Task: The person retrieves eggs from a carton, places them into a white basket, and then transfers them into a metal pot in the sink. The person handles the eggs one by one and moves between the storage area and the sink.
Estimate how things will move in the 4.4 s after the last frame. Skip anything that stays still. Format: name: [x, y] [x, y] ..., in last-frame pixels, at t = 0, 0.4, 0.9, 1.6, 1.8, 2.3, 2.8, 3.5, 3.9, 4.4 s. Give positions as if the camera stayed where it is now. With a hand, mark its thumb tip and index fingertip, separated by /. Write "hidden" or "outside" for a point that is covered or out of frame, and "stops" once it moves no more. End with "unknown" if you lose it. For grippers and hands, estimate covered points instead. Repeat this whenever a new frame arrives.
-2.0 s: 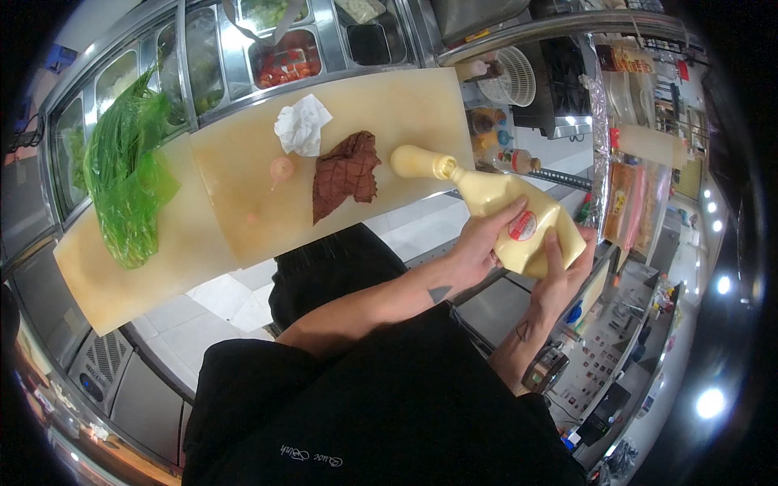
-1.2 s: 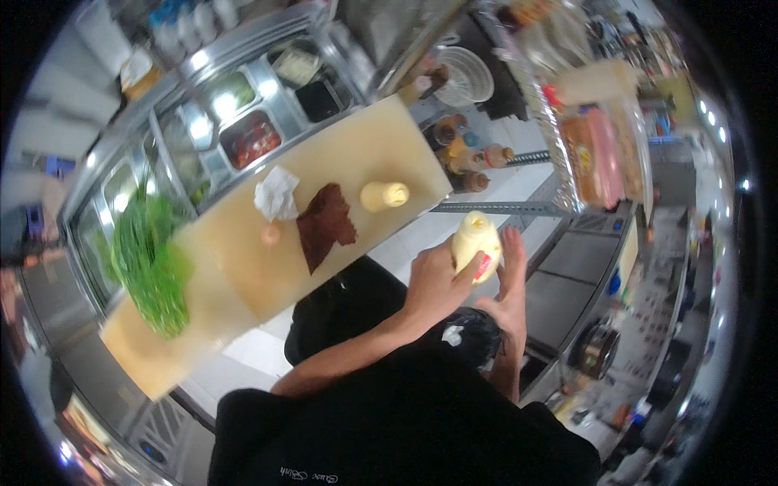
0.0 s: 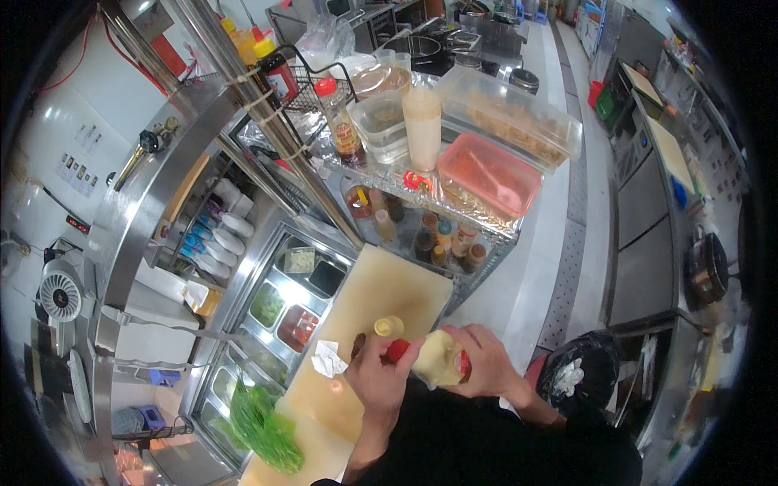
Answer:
large mayonnaise bottle: [439, 358] [452, 385] [455, 410] [398, 252] [396, 255] [387, 313] outside [319, 22] [309, 31] hidden
red bottle cap: [397, 350] [414, 370] [386, 391] [381, 213] [364, 198] [309, 318] hidden hidden hidden hidden
left hand: [412, 343]/[394, 345] [407, 377]/[410, 350] [415, 405]/[428, 399] [341, 389]/[340, 376] [344, 393]/[342, 380] [326, 309]/[342, 293] [305, 337]/[326, 310] [283, 404]/[293, 388] [291, 395]/[300, 379] [325, 382]/[320, 373]
right hand: [442, 381]/[447, 329] [464, 409]/[428, 365] [458, 397]/[422, 405] [402, 262]/[389, 225] [402, 239]/[372, 248] [429, 288]/[408, 269] outside [317, 30]/[293, 10] [308, 22]/outside [349, 217]/[341, 156]

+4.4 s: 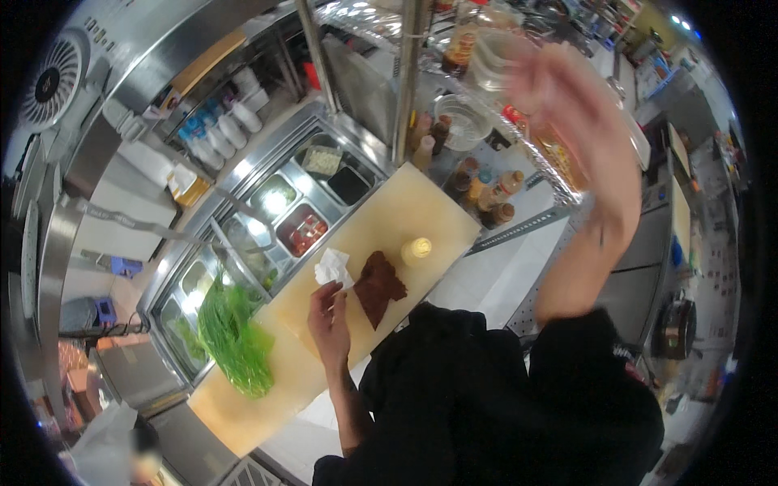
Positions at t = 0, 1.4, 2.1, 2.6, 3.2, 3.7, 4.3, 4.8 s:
small mayonnaise squeeze bottle: [416, 252] [420, 257] [418, 254] [423, 260] [417, 254] [415, 264] [484, 205] [481, 212]
orange nozzle cap: hidden [427, 243] [434, 244] [438, 251] [429, 244] [415, 265] [483, 199] [490, 203]
left hand: [338, 295]/[332, 283] [427, 255]/[419, 238] [421, 253]/[421, 232] [427, 264]/[428, 242] [413, 257]/[406, 240] [400, 263]/[409, 236] [373, 325]/[360, 304] [343, 278]/[323, 258]
right hand: [539, 104]/[522, 53] [413, 266]/[414, 240] [410, 267]/[414, 245] [411, 269]/[413, 245] [409, 268]/[410, 244] [407, 279]/[405, 253] [476, 205]/[486, 195] [464, 217]/[478, 200]

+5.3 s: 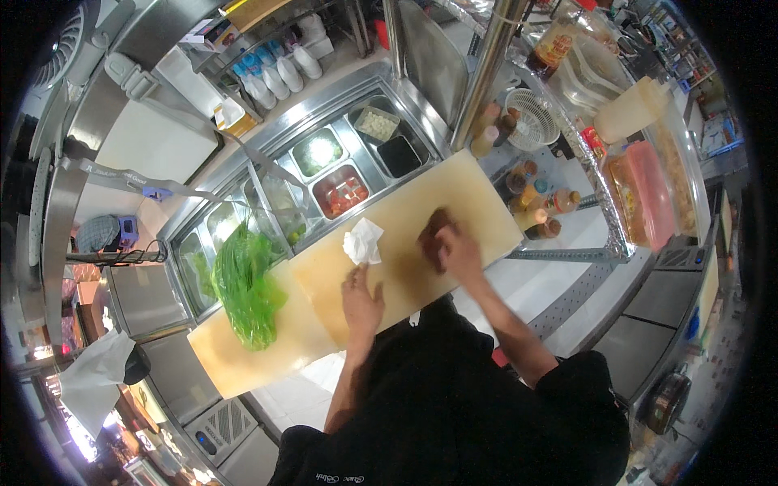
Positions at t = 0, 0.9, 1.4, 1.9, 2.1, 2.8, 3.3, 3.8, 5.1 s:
crumpled white tissue: [362, 242] [299, 280] [460, 326] [547, 408] [543, 397] hidden hidden hidden hidden
brown cloth: [435, 238] [404, 282] [445, 254] [445, 254] [445, 254] [445, 254] hidden hidden hidden
white plastic basket: [530, 119] [530, 119] [530, 119] [530, 119] [530, 119] [530, 119] [530, 119] [530, 119] [575, 125]
left hand: [379, 285]/[366, 264] [304, 283]/[292, 265] [452, 323]/[457, 306] [525, 376]/[534, 360] [546, 361]/[548, 342] [571, 294]/[561, 278] [570, 262]/[555, 256] [565, 291]/[559, 300] [560, 211]/[551, 218]
right hand: [443, 248]/[441, 238] [412, 293]/[410, 287] [458, 333]/[466, 311] [542, 409]/[552, 409] [542, 385]/[552, 385] [571, 311]/[572, 310] [600, 235]/[598, 235] [613, 194]/[613, 187] [579, 146]/[582, 158]

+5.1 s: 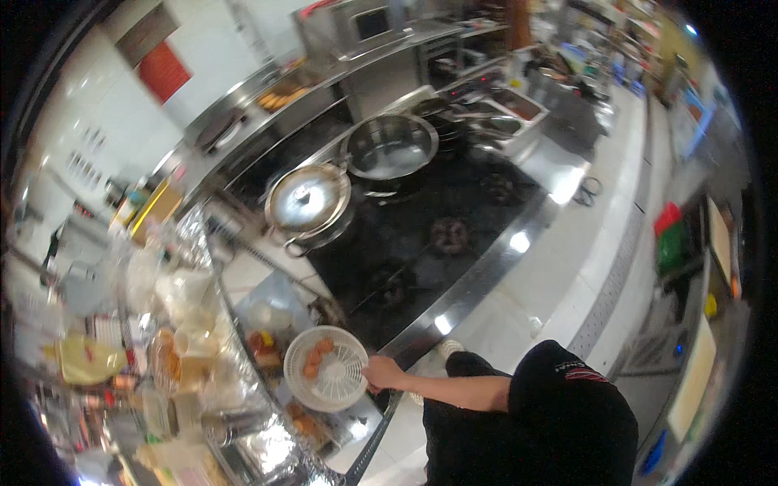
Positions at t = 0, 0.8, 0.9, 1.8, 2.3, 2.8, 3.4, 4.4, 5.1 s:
white plastic basket: [326, 368] [623, 307] [644, 297] [684, 202] [683, 139] [667, 117] [655, 89] [639, 63] [621, 48]
left hand: [392, 413]/[390, 416] [522, 341]/[512, 343] [532, 337]/[521, 340] [604, 216]/[596, 220] [627, 187]/[622, 193] [626, 144]/[621, 147] [645, 89]/[644, 95] [636, 65]/[634, 67] [621, 51]/[619, 52]
right hand: [364, 371]/[373, 383] [612, 336]/[604, 347] [633, 328]/[626, 339] [682, 233]/[676, 237] [687, 163]/[684, 167] [673, 135]/[670, 139] [662, 100]/[661, 103] [651, 74]/[651, 77] [642, 61]/[644, 63]

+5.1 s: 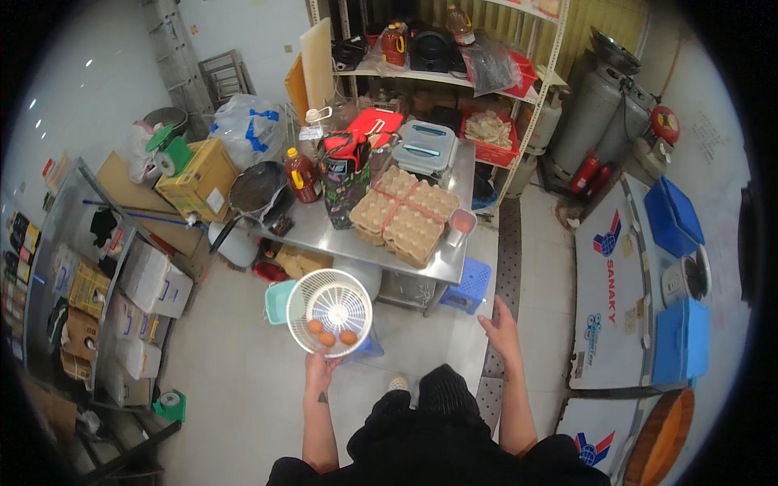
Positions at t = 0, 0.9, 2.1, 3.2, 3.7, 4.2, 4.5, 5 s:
white plastic basket: [329, 313] [298, 242] [297, 223] stops
small pink plastic cup: [462, 222] [476, 194] [463, 170] stops
empty cardboard egg tray cover: [404, 211] [404, 211] [409, 235] [420, 234] [427, 238] [420, 235] [420, 235] [421, 242]
cardboard tray of eggs: [399, 236] hidden [407, 234] [414, 224] hidden hidden hidden hidden
red plastic string: [400, 204] [400, 204] [396, 213] [399, 181] [399, 181] [399, 181] [399, 181] [430, 195]
short red plastic string: hidden [380, 230] hidden [377, 220] [378, 233] [376, 245] [354, 230] [354, 230]
left hand: [327, 347]/[324, 337] [299, 272]/[298, 272] [316, 258]/[313, 269] [384, 263]/[377, 267] [384, 236]/[377, 232] [374, 243]/[367, 245] [366, 246]/[347, 242] [423, 280]/[415, 286]
right hand: [478, 319]/[497, 298] [474, 206]/[491, 190] [371, 200]/[373, 195] [374, 199]/[371, 201] [390, 232]/[389, 226] [473, 172]/[477, 185] [422, 216]/[423, 214] [451, 249]/[457, 259]

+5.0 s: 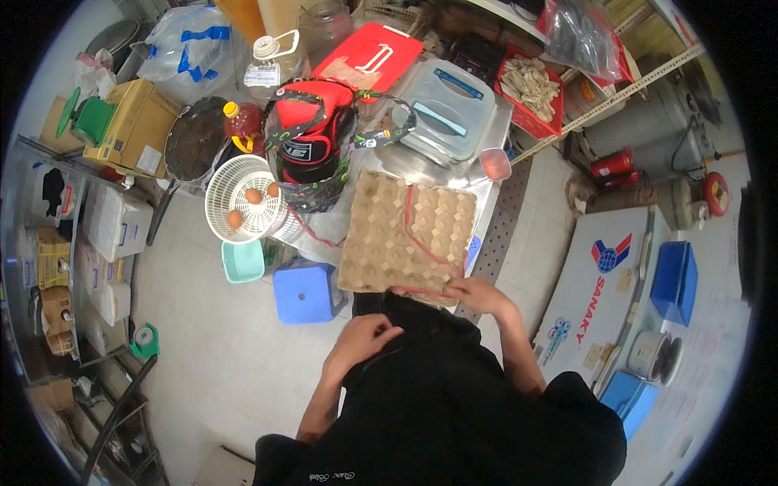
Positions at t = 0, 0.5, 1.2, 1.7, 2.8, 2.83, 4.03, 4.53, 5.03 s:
empty cardboard egg tray cover: [408, 237] [405, 237] [441, 263] [490, 331] [486, 100] [474, 92] [432, 101] stops
red plastic string: [438, 261] [448, 272] [494, 318] stops
brown egg: hidden hidden [364, 262] [364, 262] [364, 262] [364, 262] [362, 257] [317, 251] [274, 244]
brown egg: hidden hidden [384, 264] [384, 264] [384, 264] [384, 264] [384, 264] [384, 264] [267, 222]
left hand: [397, 330]/[387, 329] [351, 273]/[338, 268] [386, 327]/[381, 300] [425, 364]/[443, 338] [385, 293]/[381, 265] [379, 293]/[375, 266] [380, 269]/[371, 255] [387, 272]/[378, 250] [262, 221]/[268, 218]
right hand: [443, 288]/[446, 292] [449, 217]/[454, 215] [480, 276]/[479, 265] [502, 322]/[504, 309] [518, 149]/[506, 160] [508, 139]/[495, 149] [434, 278]/[446, 265] [422, 270]/[427, 260] [419, 276]/[429, 264]

